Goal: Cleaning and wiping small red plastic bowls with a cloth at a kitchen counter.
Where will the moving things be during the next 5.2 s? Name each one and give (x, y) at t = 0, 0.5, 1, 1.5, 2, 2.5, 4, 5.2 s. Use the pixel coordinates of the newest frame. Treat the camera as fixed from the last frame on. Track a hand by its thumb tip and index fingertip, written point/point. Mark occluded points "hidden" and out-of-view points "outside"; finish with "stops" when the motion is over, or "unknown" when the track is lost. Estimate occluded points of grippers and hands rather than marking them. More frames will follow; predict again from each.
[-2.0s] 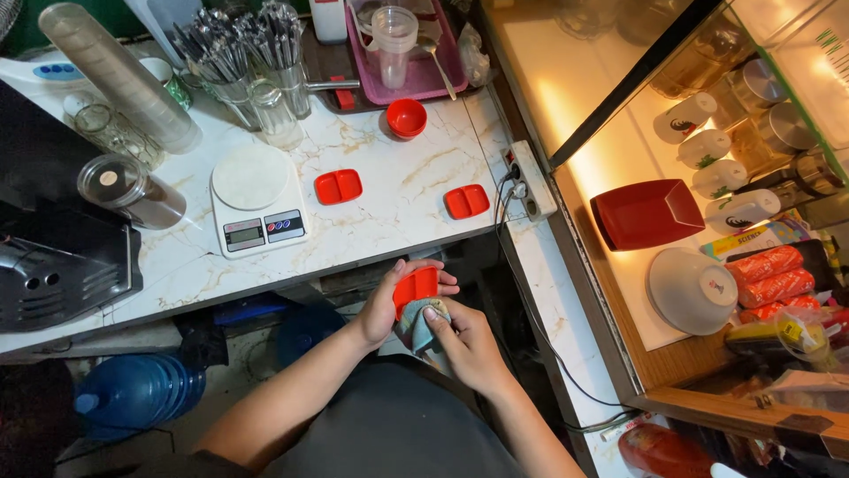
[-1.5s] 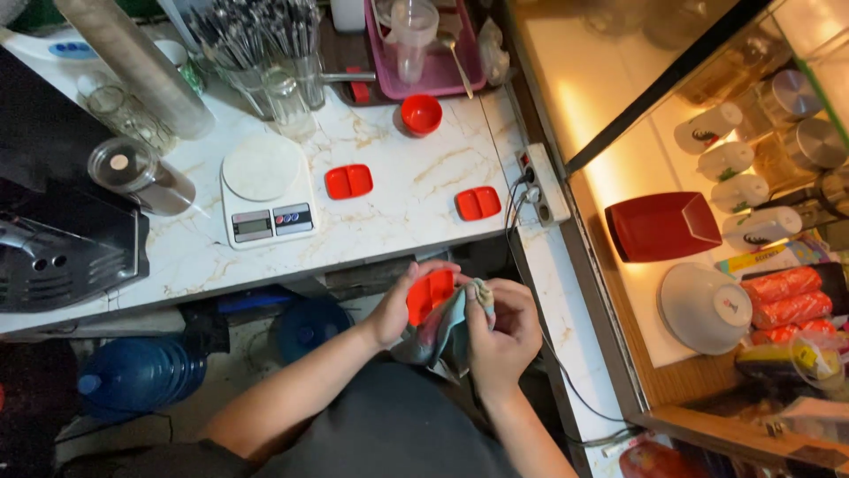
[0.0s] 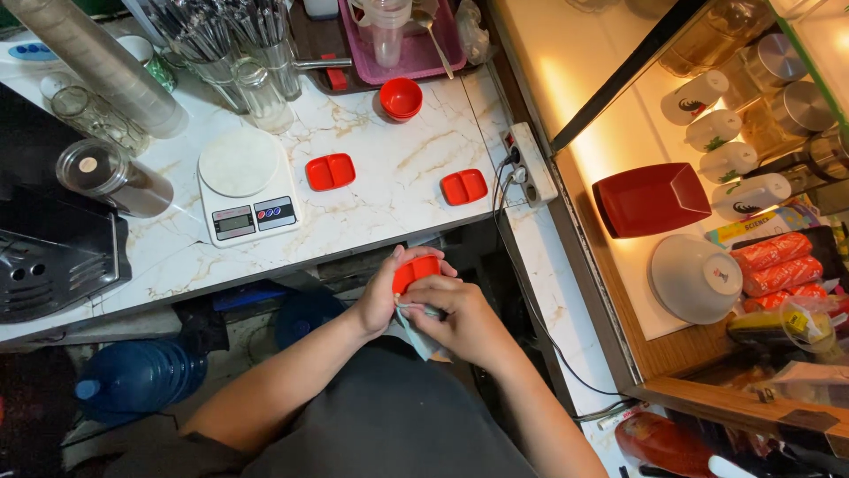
red two-compartment sauce dish: (415, 275) (407, 260) (401, 262) (404, 231) (421, 233) (470, 179) (459, 186) (459, 186)
red two-compartment sauce dish: (330, 171) (330, 171) (330, 171) (330, 171) (330, 171) (330, 171) (344, 237) (350, 271)
light blue patterned cloth: (417, 329) (421, 300) (433, 302) (451, 314) (443, 267) (479, 240) (439, 300) (437, 269)
left hand: (396, 243)/(441, 255) (388, 224)/(443, 227) (382, 222)/(437, 237) (387, 210)/(425, 207) (399, 213)/(432, 207) (378, 217)/(374, 200) (351, 266)/(348, 210) (312, 252)/(380, 234)
right hand: (411, 314)/(404, 299) (427, 252)/(430, 235) (422, 265)/(424, 252) (432, 279)/(432, 274) (423, 253)/(430, 245) (475, 191)/(483, 190) (463, 300)/(468, 294) (367, 285)/(357, 262)

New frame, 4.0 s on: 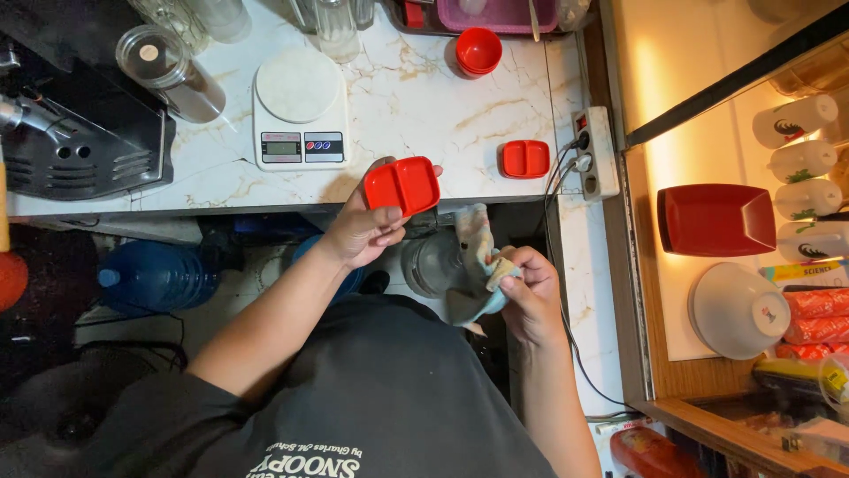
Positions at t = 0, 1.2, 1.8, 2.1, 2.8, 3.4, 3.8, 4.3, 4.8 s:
red two-compartment sauce dish: (402, 187) (405, 222) (416, 226) (429, 227) (462, 224) (457, 211) (455, 211) (451, 206) (443, 222)
light blue patterned cloth: (478, 272) (493, 242) (483, 226) (524, 246) (453, 270) (456, 267) (447, 277) (473, 267) (465, 265)
left hand: (400, 219)/(405, 159) (365, 196)/(433, 191) (369, 194)/(432, 196) (392, 190)/(455, 203) (419, 198)/(487, 207) (418, 186)/(481, 202) (427, 179)/(485, 198) (409, 158)/(479, 180) (429, 173)/(488, 197)
right hand: (504, 278)/(509, 273) (413, 243)/(410, 216) (435, 263)/(422, 245) (453, 244)/(443, 218) (460, 239)/(470, 223) (441, 245)/(445, 224) (447, 226)/(451, 209) (478, 230)/(486, 215) (463, 218)/(469, 202)

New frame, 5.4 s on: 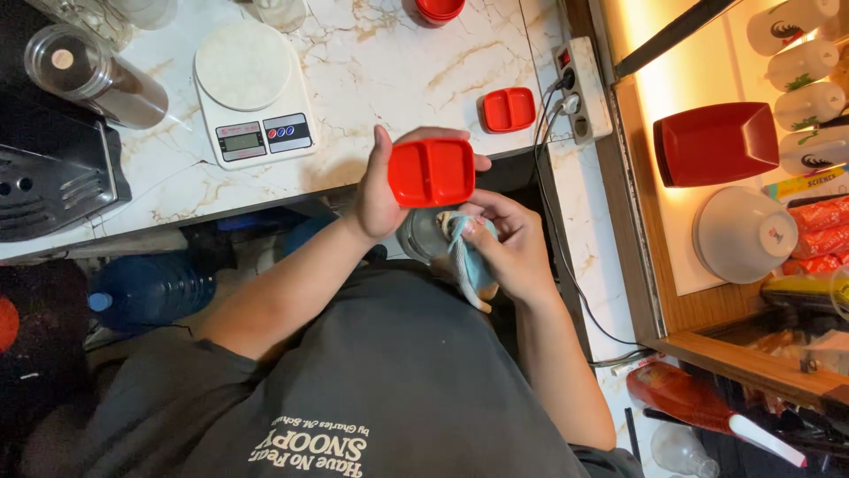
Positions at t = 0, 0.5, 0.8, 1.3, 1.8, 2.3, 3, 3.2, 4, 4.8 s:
red two-compartment sauce dish: (431, 173) (425, 180) (406, 168) (429, 169) (406, 175) (409, 209) (407, 214) (412, 202) (390, 206) (391, 227)
light blue patterned cloth: (467, 259) (510, 205) (459, 251) (501, 199) (432, 223) (443, 239) (445, 233) (482, 250) (425, 248) (448, 235)
left hand: (371, 126)/(465, 134) (434, 188)/(439, 124) (415, 169)/(436, 118) (357, 153)/(460, 126) (359, 144)/(448, 108) (376, 177)/(451, 141) (370, 180)/(448, 140) (360, 172)/(438, 133) (344, 171)/(429, 139) (379, 196)/(418, 196)
right hand: (464, 224)/(461, 198) (429, 222)/(440, 186) (451, 237)/(463, 214) (401, 221)/(401, 197) (435, 183)/(442, 156) (441, 174)/(443, 144) (452, 191)/(463, 167) (391, 261)/(391, 241) (425, 225)/(428, 203) (549, 235)/(487, 203)

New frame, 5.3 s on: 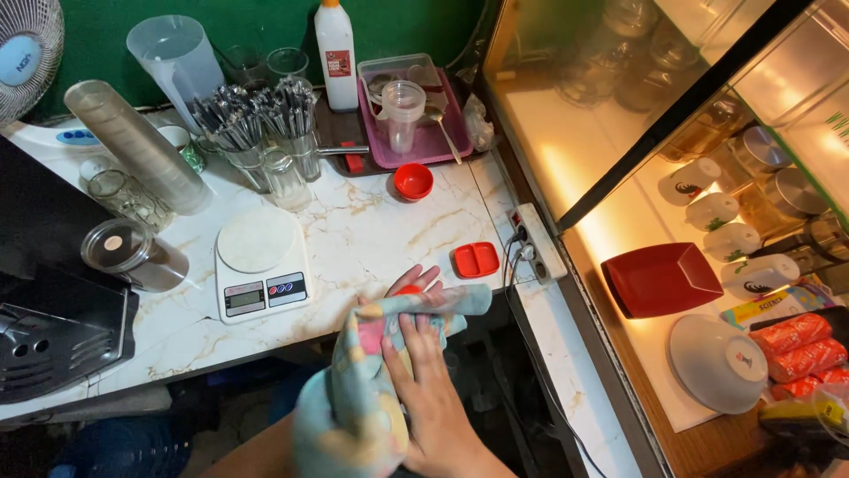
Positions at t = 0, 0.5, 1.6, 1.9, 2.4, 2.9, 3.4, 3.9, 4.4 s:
red two-compartment sauce dish: (409, 292) (402, 264) (441, 300) (459, 314) (451, 287) (450, 285) (453, 313) (458, 324) (455, 249)
light blue patterned cloth: (371, 369) (375, 345) (486, 305) (469, 290) (481, 300) (476, 301) (465, 293) (473, 295) (464, 351)
left hand: (396, 301)/(415, 267) (457, 376)/(434, 307) (450, 327)/(434, 256) (470, 341)/(450, 264) (457, 308)/(450, 253) (462, 306)/(447, 252) (465, 335)/(449, 271) (474, 342)/(457, 279) (466, 265)/(452, 220)
right hand: (376, 406)/(382, 339) (403, 332)/(398, 287) (486, 339)/(447, 307) (493, 324)/(449, 298) (490, 330)/(449, 304) (480, 330)/(455, 302) (488, 325)/(459, 297) (492, 329)/(459, 303) (493, 375)/(478, 349)

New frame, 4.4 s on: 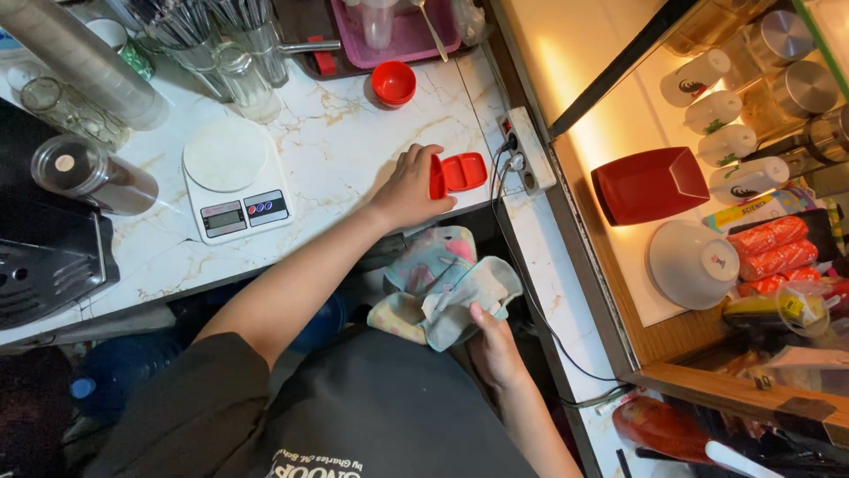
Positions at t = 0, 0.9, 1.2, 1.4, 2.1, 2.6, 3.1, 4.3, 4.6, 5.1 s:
red two-compartment sauce dish: (436, 178) (464, 187) (461, 180) stops
light blue patterned cloth: (448, 285) (462, 301) (456, 296) (454, 292) (442, 295) (472, 262) (436, 275) (501, 271) (468, 268) (478, 302)
small round red bowl: (393, 82) (393, 82) (393, 82) (393, 82) (396, 93) (373, 215) hidden (505, 381) (541, 426) (489, 433)
left hand: (451, 195)/(434, 146) (429, 202)/(495, 187) (457, 187)/(463, 138) (401, 126)/(403, 94) (381, 110)/(381, 110) (363, 209)/(380, 193) (381, 246)/(416, 228) (428, 298)/(439, 287) (414, 292)/(431, 288) (419, 285)/(428, 295)
right hand: (477, 308)/(464, 282) (486, 320)/(477, 293) (479, 313)/(469, 285) (473, 307)/(464, 281) (457, 309)/(447, 283) (474, 291)/(469, 264) (396, 332)/(409, 265) (467, 308)/(457, 278) (470, 312)/(452, 276) (440, 350)/(447, 288)

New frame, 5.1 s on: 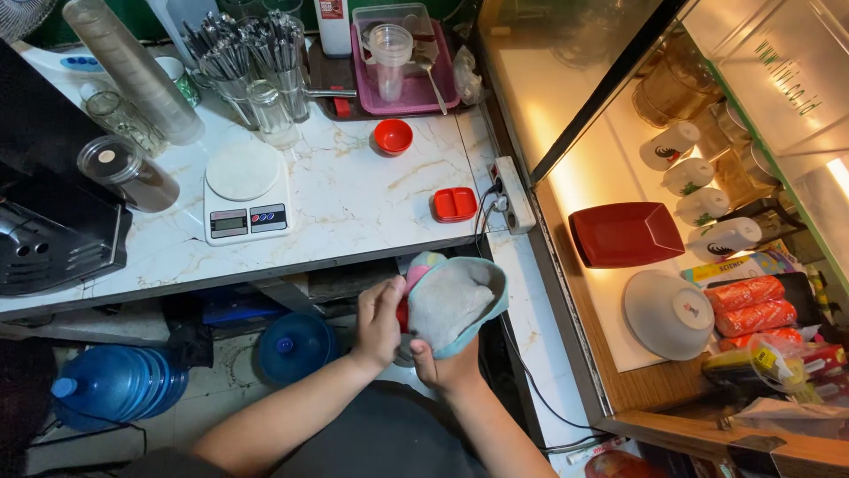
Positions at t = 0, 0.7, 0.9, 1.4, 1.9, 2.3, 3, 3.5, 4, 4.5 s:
light blue patterned cloth: (452, 303) (462, 310) (477, 299) (485, 299) (484, 305) (501, 304) (493, 306) (483, 306) (493, 294) (479, 295)
small round red bowl: (403, 313) (410, 328) (430, 330) (431, 330) (430, 331) (449, 335) (435, 333) (418, 333) (426, 320) (430, 314)
left hand: (401, 285)/(410, 298) (389, 277)/(425, 309) (379, 265)/(402, 315) (384, 258)/(405, 311) (394, 275)/(412, 316) (413, 293)/(418, 321) (402, 272)/(409, 315) (419, 294)/(411, 312) (421, 295)/(419, 307) (395, 251)/(402, 297)
right hand: (411, 343)/(426, 289) (431, 345)/(458, 284) (507, 344)/(470, 277) (494, 353)/(492, 273) (477, 350)/(486, 282) (494, 339)/(497, 282) (494, 356)/(494, 282) (458, 351)/(472, 281) (444, 322)/(487, 276) (500, 322)/(459, 284)

